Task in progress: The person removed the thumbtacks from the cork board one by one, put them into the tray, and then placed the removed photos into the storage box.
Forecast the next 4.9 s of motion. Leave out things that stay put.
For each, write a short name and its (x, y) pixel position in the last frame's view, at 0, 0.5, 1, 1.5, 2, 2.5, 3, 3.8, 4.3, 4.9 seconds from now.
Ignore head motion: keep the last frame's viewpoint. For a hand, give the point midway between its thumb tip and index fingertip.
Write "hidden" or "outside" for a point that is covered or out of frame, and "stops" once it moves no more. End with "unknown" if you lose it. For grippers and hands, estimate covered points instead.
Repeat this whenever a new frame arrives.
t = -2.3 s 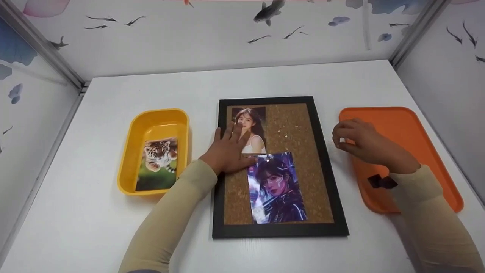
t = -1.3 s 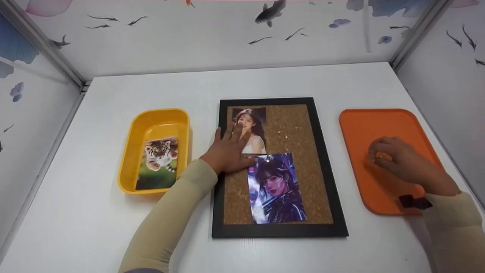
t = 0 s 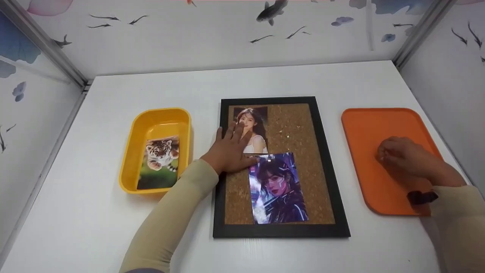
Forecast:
right hand: (382, 160) (381, 160) (381, 162) (379, 161) (371, 154) (346, 149) (328, 148) (296, 145) (288, 141) (277, 134)

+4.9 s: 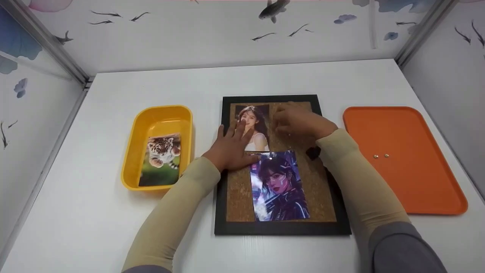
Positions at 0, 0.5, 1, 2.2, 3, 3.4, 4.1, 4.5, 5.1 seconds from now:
right hand: (279, 132) (274, 127) (272, 124) (267, 116) stops

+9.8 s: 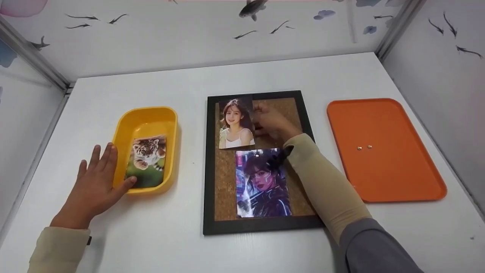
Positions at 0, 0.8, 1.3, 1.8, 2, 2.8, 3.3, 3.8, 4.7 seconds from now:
photo of a woman in a white top: (236, 123) (236, 122) (236, 122) (236, 123) (236, 122) (232, 118) (224, 116) (211, 115) (182, 123)
right hand: (252, 115) (252, 116) (252, 116) (252, 116) (251, 115) (249, 111) (243, 108) (229, 106) (201, 114)

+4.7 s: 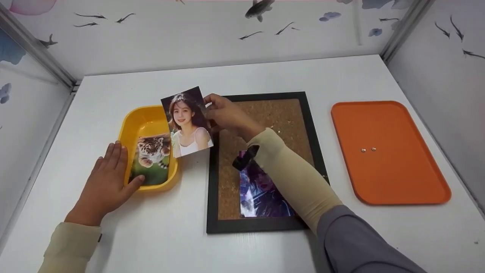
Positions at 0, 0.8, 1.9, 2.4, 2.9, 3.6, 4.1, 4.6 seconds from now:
photo of a woman in a white top: (187, 122) (158, 139) (156, 140) (147, 145) (145, 148) (141, 153) stops
right hand: (206, 113) (177, 127) (175, 127) (165, 134) (162, 137) (156, 143) (155, 146) (150, 151)

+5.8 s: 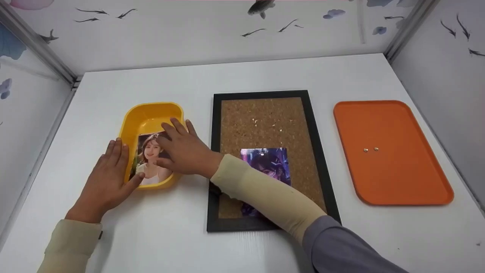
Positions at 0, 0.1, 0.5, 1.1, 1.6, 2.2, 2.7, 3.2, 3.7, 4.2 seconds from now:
right hand: (161, 151) (163, 152) (176, 153) (208, 148) (239, 141) unknown

